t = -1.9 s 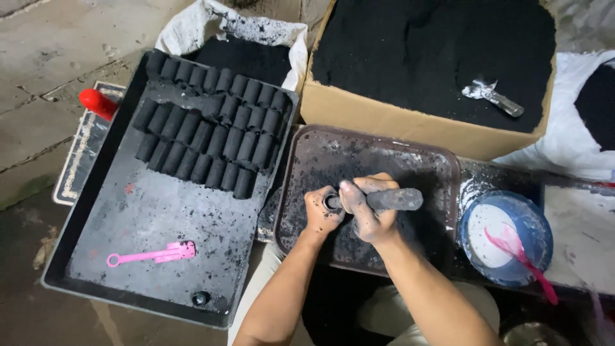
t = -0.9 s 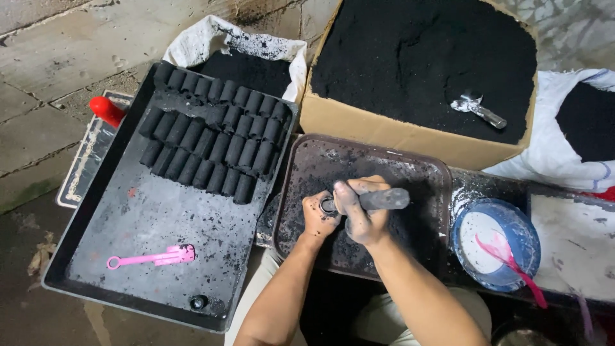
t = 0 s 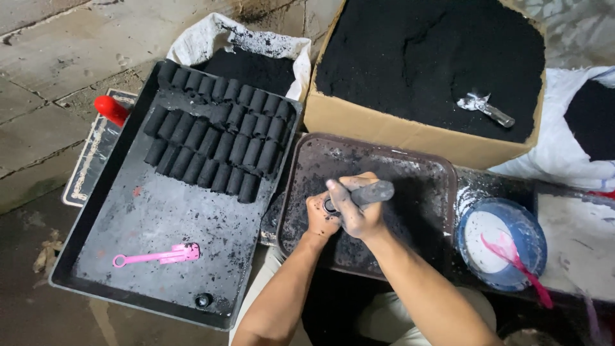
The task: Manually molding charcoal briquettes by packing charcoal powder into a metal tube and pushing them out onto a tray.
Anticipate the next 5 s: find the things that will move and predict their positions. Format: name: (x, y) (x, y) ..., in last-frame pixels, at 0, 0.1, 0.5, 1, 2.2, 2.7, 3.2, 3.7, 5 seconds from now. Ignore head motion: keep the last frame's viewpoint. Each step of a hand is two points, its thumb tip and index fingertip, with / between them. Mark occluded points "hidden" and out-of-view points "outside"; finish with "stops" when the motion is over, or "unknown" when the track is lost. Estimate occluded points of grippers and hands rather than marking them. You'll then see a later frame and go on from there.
long dark tamping rod: (361, 196) (358, 198) (362, 194) (374, 190) (379, 188) (374, 192) (368, 194) stops
right hand: (328, 181)/(342, 214) (328, 181)/(342, 214) (330, 178)/(346, 210) (341, 171)/(352, 207) (381, 150)/(388, 184) (346, 167)/(378, 201) (340, 174)/(370, 207) (343, 174)/(374, 206) (335, 184)/(361, 213)

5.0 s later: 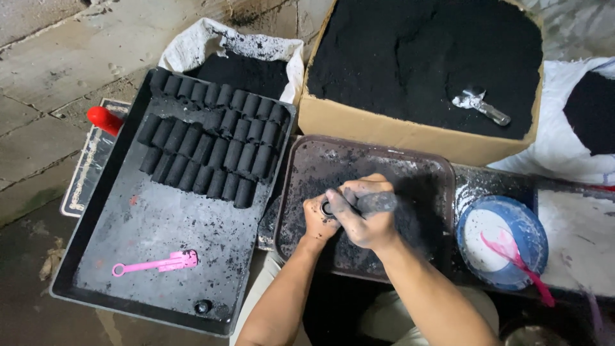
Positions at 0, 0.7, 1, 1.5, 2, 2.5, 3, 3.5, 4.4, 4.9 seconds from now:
long dark tamping rod: (362, 204) (353, 196) (356, 195) (349, 198) (348, 206) (359, 203) (353, 207) (360, 203) (364, 207) (366, 198)
right hand: (325, 191)/(353, 220) (326, 184)/(349, 207) (325, 187)/(350, 210) (318, 190)/(345, 213) (317, 196)/(346, 219) (325, 187)/(354, 216) (326, 190)/(350, 216) (333, 186)/(353, 213) (333, 193)/(356, 219) (338, 179)/(359, 210)

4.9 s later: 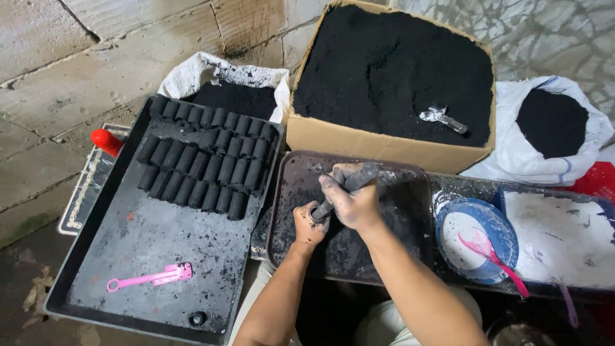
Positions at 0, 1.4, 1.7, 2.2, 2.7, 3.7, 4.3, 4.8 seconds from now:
right hand: (320, 176)/(340, 201) (316, 184)/(332, 205) (329, 181)/(347, 206) (312, 181)/(329, 203) (310, 179)/(329, 200) (321, 185)/(348, 212) (319, 178)/(338, 201) (314, 182)/(334, 204)

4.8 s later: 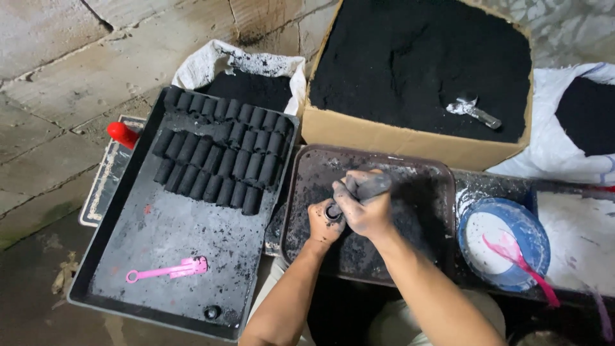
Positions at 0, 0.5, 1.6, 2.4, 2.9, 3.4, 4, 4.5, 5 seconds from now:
long dark tamping rod: (360, 194) (356, 194) (486, 220) (483, 218) (484, 210) (486, 220) (488, 216) (488, 218) (479, 209)
right hand: (332, 180)/(353, 204) (331, 181)/(352, 202) (470, 195)/(476, 220) (464, 195)/(452, 215) (456, 192)/(449, 215) (455, 197)/(450, 222) (458, 196)/(447, 217) (446, 195)/(441, 219) (442, 192)/(425, 217)

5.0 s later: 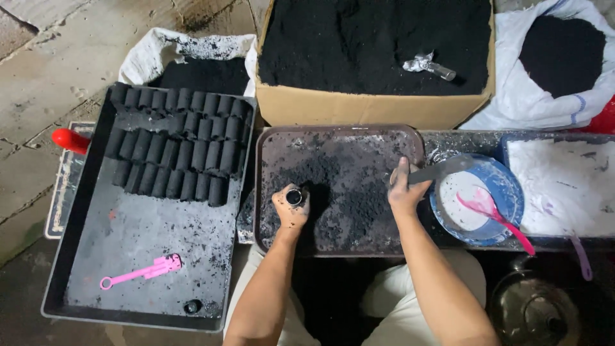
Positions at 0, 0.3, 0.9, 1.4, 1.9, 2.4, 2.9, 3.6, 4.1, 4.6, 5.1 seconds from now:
metal tube mold: (294, 197) (290, 209) (290, 208) (291, 209) (292, 205) (296, 191) (297, 197) (291, 215) (285, 218) (272, 221) (221, 229)
long dark tamping rod: (442, 170) (442, 174) (443, 173) (440, 167) (435, 164) (441, 156) (452, 166) (404, 210) (381, 228) (371, 241) (314, 248)
left hand: (303, 191)/(301, 197) (301, 200)/(298, 206) (275, 232)/(257, 217) (282, 192)/(285, 202) (288, 185)/(292, 192) (277, 181)/(281, 189) (246, 197)/(252, 203) (246, 221)/(251, 228) (231, 225)/(235, 233) (236, 199)/(239, 211) (203, 206)/(206, 218)
right hand: (404, 158)/(391, 186) (413, 156)/(395, 186) (416, 158)/(398, 188) (415, 156)/(399, 180) (412, 156)/(402, 154) (413, 150)/(408, 142) (416, 163)/(420, 176) (370, 210)/(373, 200) (366, 211)/(362, 199) (366, 254)/(364, 235) (340, 272)/(339, 256)

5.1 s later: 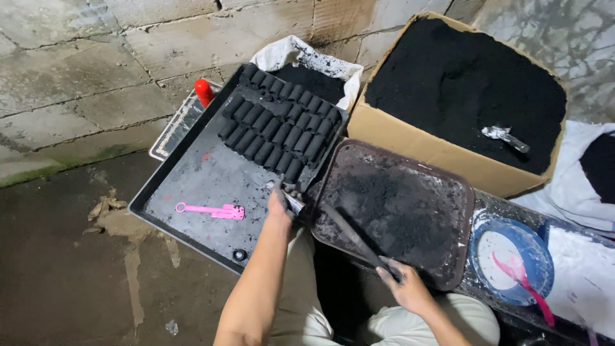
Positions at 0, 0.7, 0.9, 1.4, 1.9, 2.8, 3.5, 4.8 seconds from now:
metal tube mold: (289, 199) (274, 202) (275, 201) (273, 198) stops
long dark tamping rod: (360, 243) (326, 243) (324, 241) (318, 236) (317, 234) (315, 231) (315, 231) (312, 224)
left hand: (282, 175)/(282, 185) (272, 182)/(271, 187) (271, 180)/(273, 191) (271, 180)/(270, 185) (272, 183)/(274, 187) (274, 184)/(276, 186) (271, 188)/(273, 191) (272, 190)/(283, 192)
right hand: (379, 269)/(378, 259) (346, 264)/(349, 256) (338, 259)/(343, 252) (329, 252)/(336, 245) (329, 248)/(332, 248) (329, 247)/(332, 246) (325, 244)/(328, 243) (323, 237)/(325, 235)

